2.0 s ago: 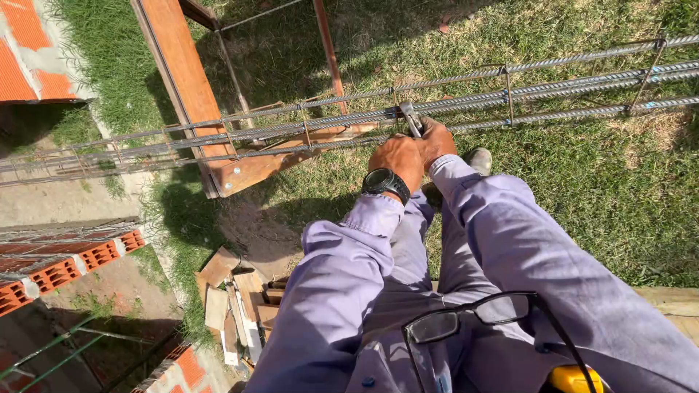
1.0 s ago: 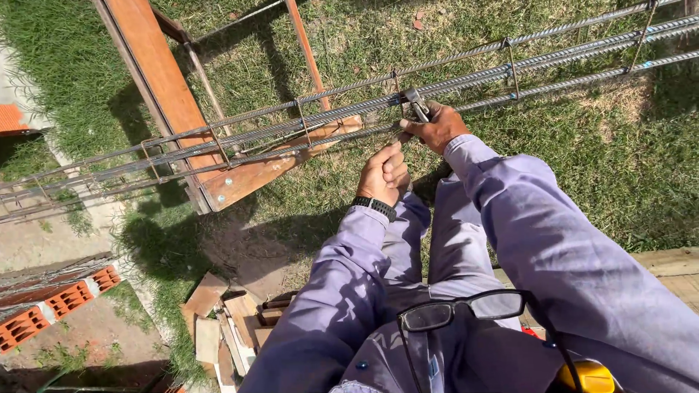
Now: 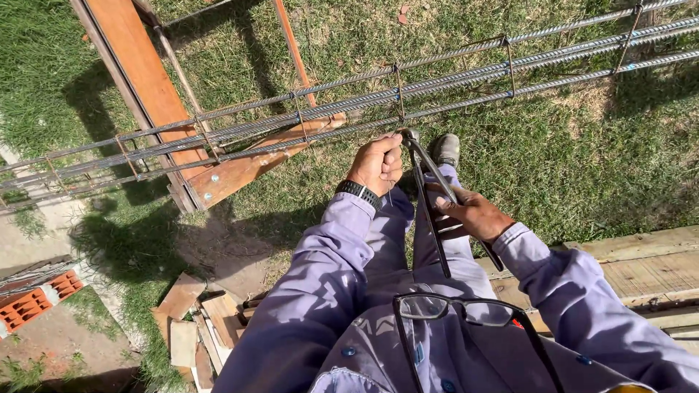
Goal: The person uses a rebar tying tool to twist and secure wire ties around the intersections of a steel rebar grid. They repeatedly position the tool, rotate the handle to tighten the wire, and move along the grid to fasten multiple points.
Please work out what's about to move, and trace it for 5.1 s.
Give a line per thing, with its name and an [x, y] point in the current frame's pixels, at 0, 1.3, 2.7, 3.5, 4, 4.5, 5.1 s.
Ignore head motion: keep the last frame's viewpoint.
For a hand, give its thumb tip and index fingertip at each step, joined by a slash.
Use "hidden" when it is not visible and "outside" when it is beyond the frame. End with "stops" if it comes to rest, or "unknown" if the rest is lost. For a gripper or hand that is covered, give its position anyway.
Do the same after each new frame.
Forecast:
long steel tying pliers: [435, 191] [427, 166] [421, 189] [428, 193] [444, 191] [489, 186] [470, 251]
left hand: [402, 138]/[406, 137] [446, 132]/[425, 135] [439, 172]/[421, 172] [436, 158]/[425, 169] [472, 170]/[462, 176] [429, 181]/[410, 194] [442, 261]/[444, 254]
right hand: [423, 199]/[420, 187] [429, 194]/[440, 188] [419, 242]/[420, 249] [424, 250]/[426, 247] [434, 259]/[445, 254] [469, 247]/[486, 253] [458, 261]/[458, 261]

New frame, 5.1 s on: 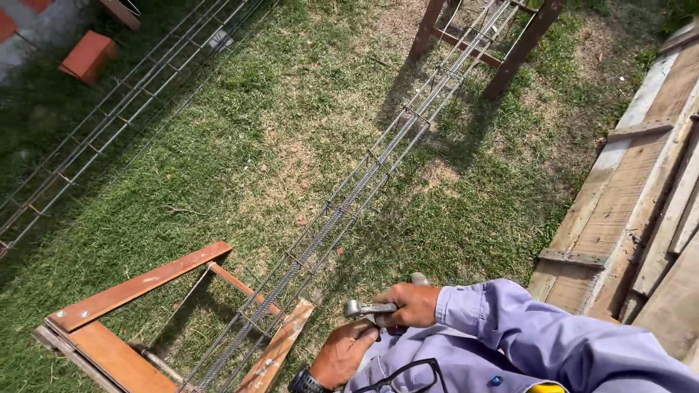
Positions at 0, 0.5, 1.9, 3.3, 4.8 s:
long steel tying pliers: [382, 311] [402, 296] [383, 196] [373, 203] [380, 211]
left hand: [375, 332]/[379, 328] [373, 327]/[371, 357] [382, 272]/[381, 272] [364, 220]/[360, 220] [368, 220]/[366, 226]
right hand: [380, 323]/[383, 323] [390, 317]/[406, 317] [369, 206]/[368, 203] [356, 217]/[359, 213] [372, 227]/[373, 224]

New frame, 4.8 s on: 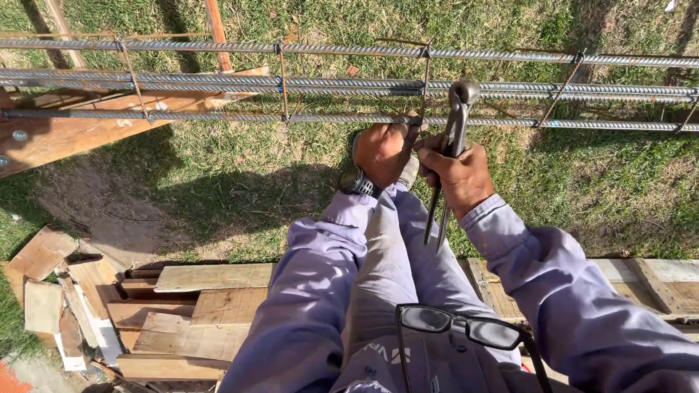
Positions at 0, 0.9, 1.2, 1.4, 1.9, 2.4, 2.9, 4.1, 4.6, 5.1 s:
long steel tying pliers: [451, 151] [479, 130] [467, 136] [459, 137] [459, 126] [471, 133] [458, 132] [431, 102] [410, 101] [388, 99]
left hand: [423, 129]/[409, 127] [411, 131]/[400, 127] [423, 128]/[417, 120] [417, 129]/[412, 128] [415, 131]/[410, 127] [421, 124]/[416, 118] [421, 128]/[413, 130] [407, 142]/[400, 128] [397, 133]/[383, 128] [393, 123]/[372, 116]
right hand: [418, 154]/[421, 151] [444, 134]/[456, 122] [430, 134]/[432, 137] [433, 134]/[431, 141] [443, 115]/[445, 113] [443, 113]/[439, 112] [425, 114]/[429, 115] [402, 125]/[415, 124] [406, 130]/[402, 121] [396, 121]/[388, 119]

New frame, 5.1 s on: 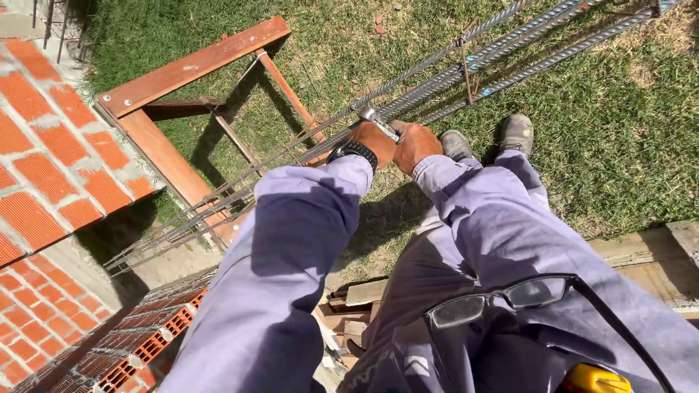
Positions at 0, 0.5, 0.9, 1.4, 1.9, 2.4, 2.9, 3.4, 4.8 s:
long steel tying pliers: [383, 127] [384, 130] [385, 129] [421, 148] [458, 212] [411, 215] [429, 202] [443, 169] [436, 176]
left hand: [386, 145]/[376, 145] [377, 142]/[385, 161] [379, 154]/[378, 156] [383, 161]/[385, 154] [382, 161]/[385, 151] [381, 163]/[385, 152] [366, 146]/[373, 147] [366, 125]/[392, 122] [452, 156]/[448, 173]
right hand: [394, 140]/[395, 139] [391, 144]/[396, 145] [383, 144]/[389, 143] [403, 163]/[407, 141] [453, 232]/[459, 227] [404, 226]/[405, 233] [423, 228]/[433, 239] [453, 188]/[464, 181] [476, 239]/[482, 220]

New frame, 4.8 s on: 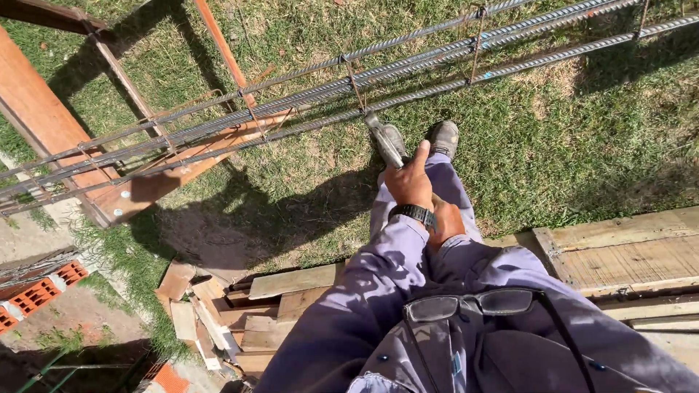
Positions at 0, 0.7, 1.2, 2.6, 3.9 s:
long steel tying pliers: [395, 160] [392, 167] [423, 194] [484, 161] [567, 326]
left hand: [427, 139]/[413, 157] [426, 143]/[412, 166] [437, 155]/[428, 168] [304, 254]/[297, 247] [472, 78]/[446, 74]
right hand: [420, 228]/[425, 210] [415, 222]/[426, 214] [439, 244]/[445, 233] [489, 200]/[489, 191] [563, 354]/[562, 350]

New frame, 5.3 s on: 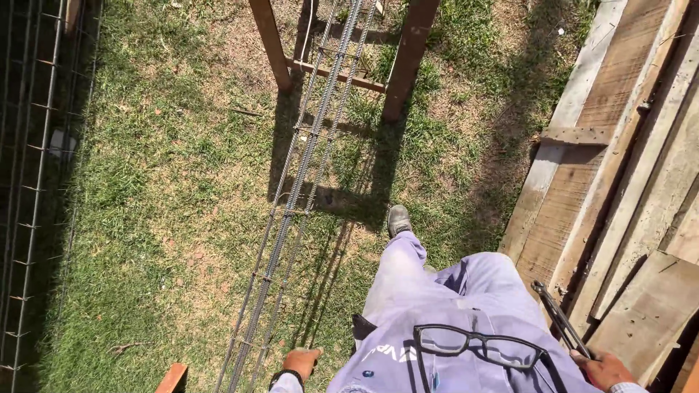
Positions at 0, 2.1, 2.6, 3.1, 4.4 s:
long steel tying pliers: [562, 322] [343, 57] [348, 60] [376, 63] [531, 80]
thin piece of tie wire: hidden [323, 36] [329, 39] [352, 26] [426, 136]
right hand: [572, 354]/[569, 357] [345, 58]/[347, 62] [350, 63]/[353, 68] [378, 80]/[383, 86] [572, 57]/[549, 63]

